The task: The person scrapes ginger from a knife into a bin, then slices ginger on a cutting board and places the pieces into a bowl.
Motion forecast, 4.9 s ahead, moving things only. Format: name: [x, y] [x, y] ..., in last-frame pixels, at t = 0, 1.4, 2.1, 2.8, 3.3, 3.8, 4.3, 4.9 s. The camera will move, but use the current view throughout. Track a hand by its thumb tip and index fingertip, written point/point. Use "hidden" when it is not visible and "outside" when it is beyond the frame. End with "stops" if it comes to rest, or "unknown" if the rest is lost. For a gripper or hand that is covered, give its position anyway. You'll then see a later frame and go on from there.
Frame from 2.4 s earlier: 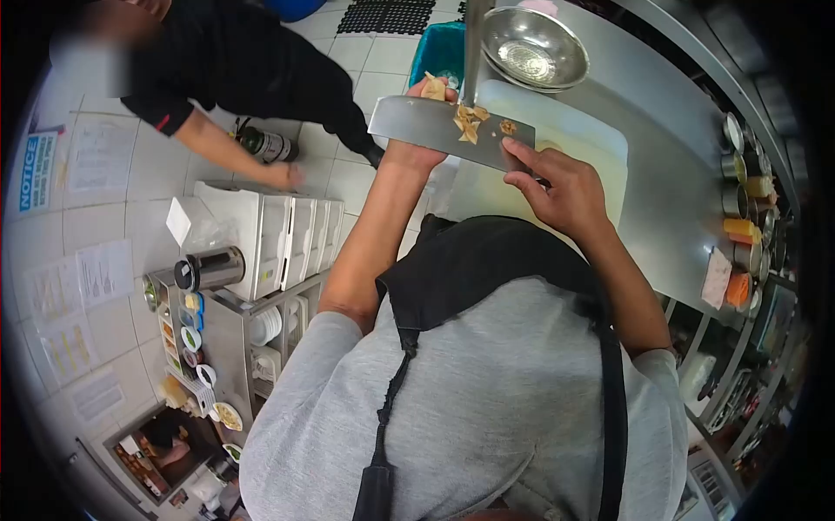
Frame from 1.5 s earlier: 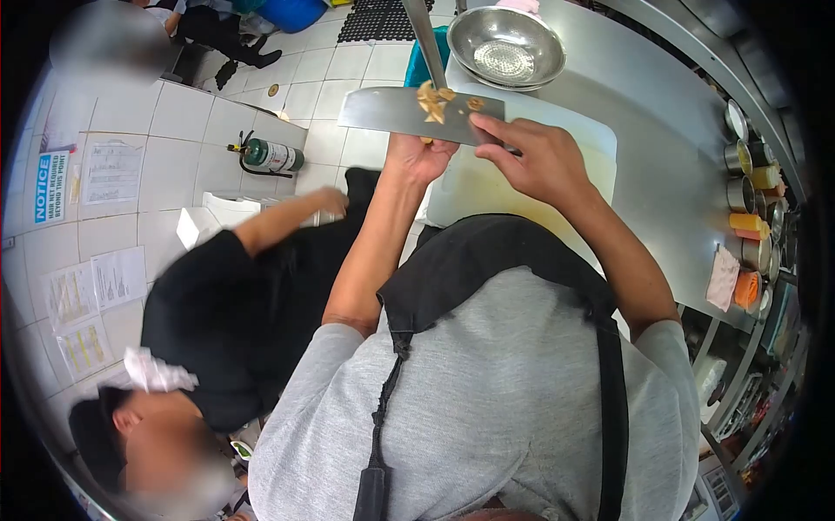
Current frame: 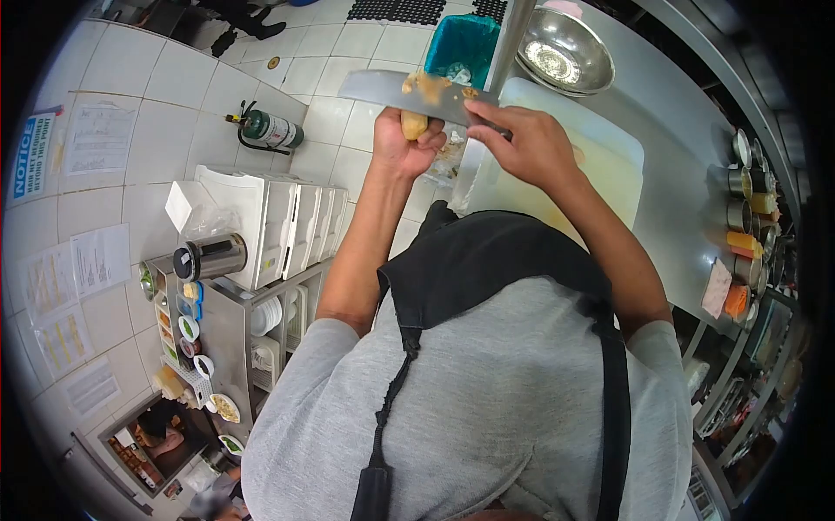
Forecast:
steel cleaver: [424, 96] [494, 129] [642, 212] [630, 222] [630, 225] [635, 227] [636, 222] [629, 225]
peeled ginger piece: [414, 121] hidden [476, 136] [588, 212] stops
ginger peel scraps: [428, 87] [448, 91] hidden hidden hidden hidden hidden hidden
left hand: [401, 92]/[419, 98] [436, 144]/[461, 91] [494, 151]/[495, 136] [597, 226]/[608, 209] [580, 173]/[595, 149] [602, 189]/[618, 169] [456, 241]/[456, 236] [396, 412]/[395, 397]
right hand: [474, 133]/[472, 107] [519, 171]/[539, 113] [640, 244]/[640, 235] [636, 268]/[639, 254] [633, 270]/[636, 260] [638, 267]/[637, 258] [638, 264]/[638, 256] [634, 268]/[631, 262]

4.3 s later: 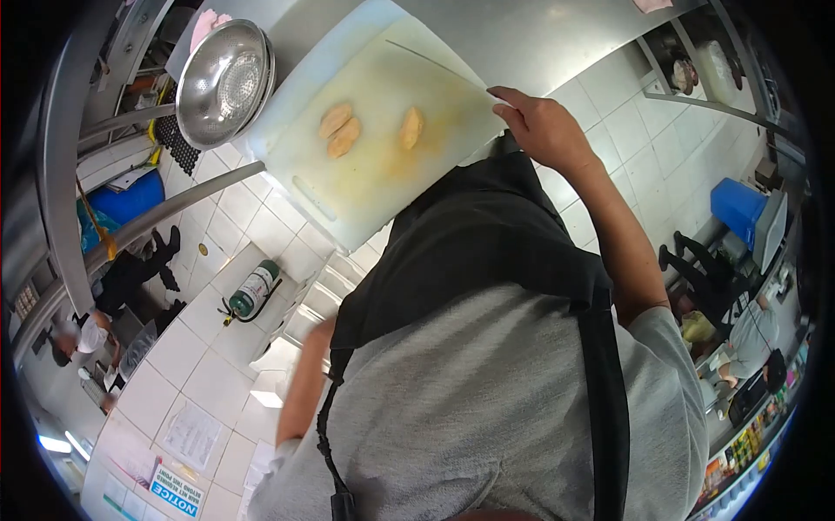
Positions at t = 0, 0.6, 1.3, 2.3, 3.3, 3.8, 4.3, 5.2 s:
steel cleaver: [450, 70] [448, 84] [446, 85] [420, 66] stops
left hand: [349, 308]/[350, 298] [458, 415]/[452, 403] [499, 397]/[487, 386] [236, 308]/[205, 282] unknown

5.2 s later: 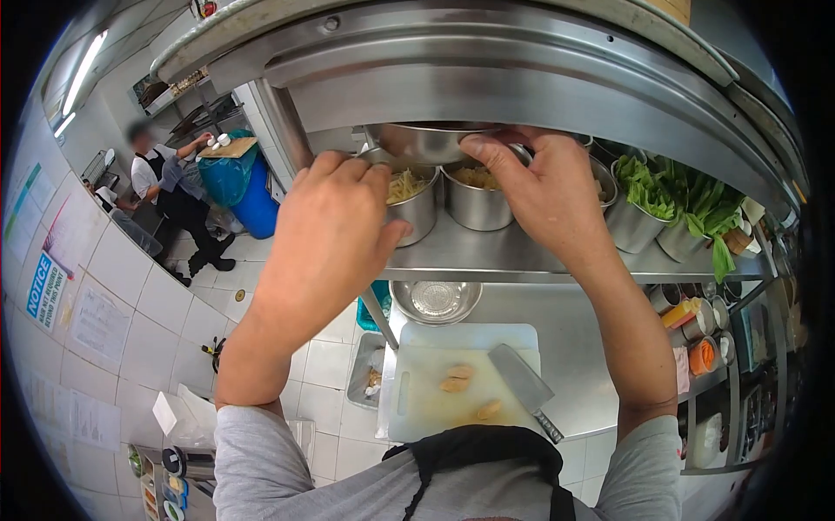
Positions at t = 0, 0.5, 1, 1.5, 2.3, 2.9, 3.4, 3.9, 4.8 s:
steel cleaver: [524, 383] [524, 383] [524, 383] [524, 383] [524, 383] [524, 383] [524, 383] [523, 382] [540, 404]
peeled ginger piece: [461, 371] [461, 371] [461, 371] [461, 371] [461, 371] [461, 371] [461, 371] [461, 371] [515, 372]
steel bowl of red pepper strips: [437, 141] [386, 156] [382, 160] [382, 160] hidden hidden hidden hidden hidden
left hand: [396, 224]/[383, 189] [383, 241]/[386, 221] [441, 462]/[447, 484] [414, 398]/[435, 376] [403, 446]/[388, 427] [407, 449]/[387, 430] [397, 441]/[384, 427] [395, 419]/[386, 402] [521, 381]/[514, 365]
right hand: [475, 144]/[476, 132] [427, 172]/[443, 147] [488, 244]/[505, 172] [523, 353]/[529, 310] [447, 419]/[438, 398] [498, 392]/[498, 378] [498, 387]/[498, 374] [536, 421]/[546, 395] [545, 435]/[547, 424]

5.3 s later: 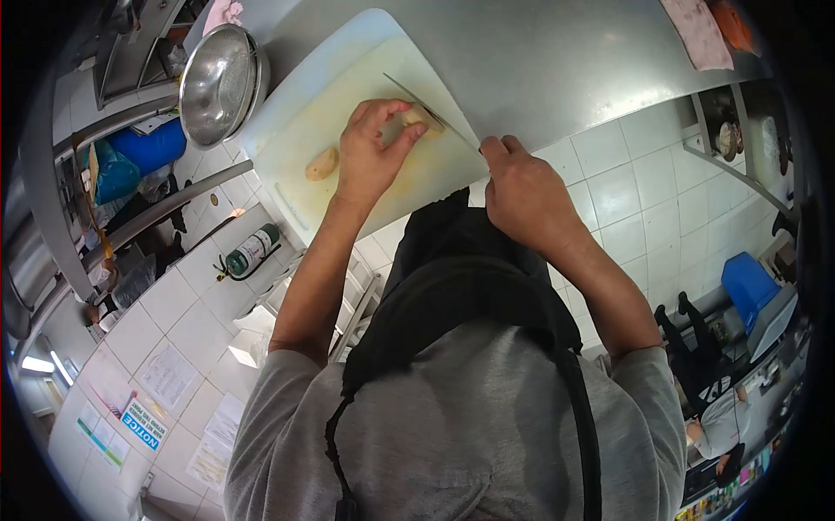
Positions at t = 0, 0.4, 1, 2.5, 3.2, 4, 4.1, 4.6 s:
steel cleaver: [444, 121] [446, 113] [443, 122] [453, 140] [450, 142] [435, 126] [429, 117] [450, 145]
right hand: [497, 176]/[493, 156] [498, 175]/[494, 156] [500, 185]/[492, 164] [494, 215]/[492, 187] [494, 222]/[496, 194] [483, 199]/[479, 175] [472, 185]/[470, 164] [496, 225]/[498, 198]

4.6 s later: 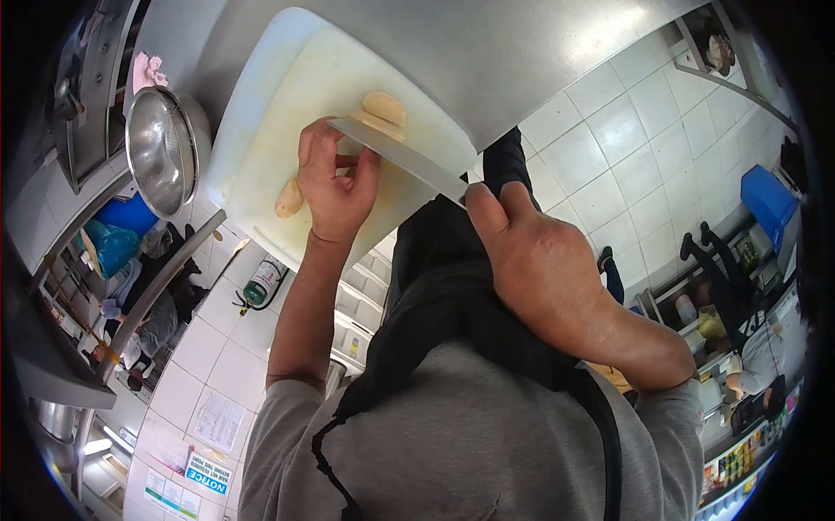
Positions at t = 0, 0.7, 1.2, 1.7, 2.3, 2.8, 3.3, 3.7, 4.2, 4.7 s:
steel cleaver: [408, 158] [374, 138] [381, 143] [377, 134] [392, 159] [386, 152] [368, 136] [385, 150] [388, 164] [378, 151]
right hand: [496, 233]/[492, 201] [473, 203]/[457, 174] [476, 209]/[462, 180] [460, 193]/[447, 166] [483, 233]/[472, 197] [473, 220]/[463, 191] [447, 197]/[447, 177] [465, 220]/[463, 199] [481, 242]/[467, 207] [466, 219]/[454, 186]

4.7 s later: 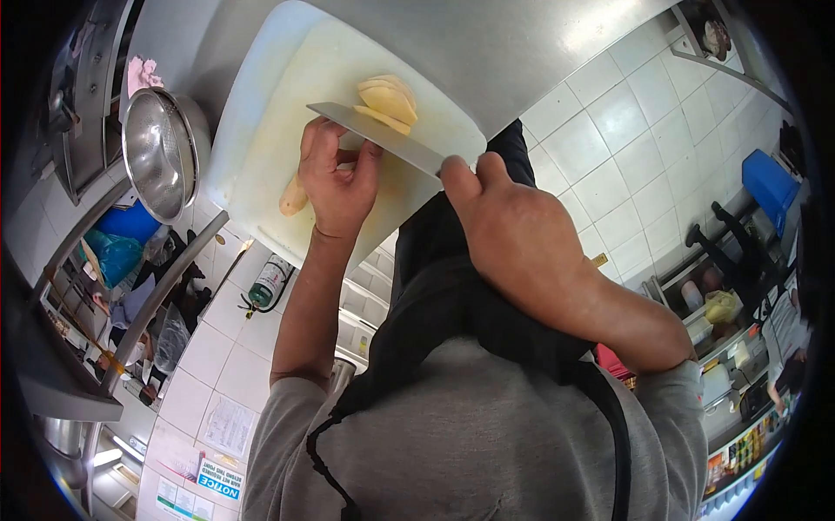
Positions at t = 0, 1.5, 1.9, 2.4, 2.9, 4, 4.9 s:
steel cleaver: [388, 139] [380, 138] [401, 157] [393, 144] [386, 134] [500, 111] [416, 103]
peeled ginger piece: [386, 104] [388, 106] [387, 107] [386, 104] [387, 104] [380, 115] [370, 132]
left hand: [372, 140]/[359, 120] [373, 142]/[356, 121] [369, 141]/[357, 122] [371, 141]/[354, 120] [376, 137]/[355, 119] [410, 129]/[388, 92] [359, 138]/[359, 113]
right hand: [482, 208]/[469, 174] [471, 207]/[464, 178] [497, 235]/[482, 198] [484, 215]/[471, 186] [464, 195]/[458, 174] [549, 176]/[553, 148] [491, 169]/[482, 137]

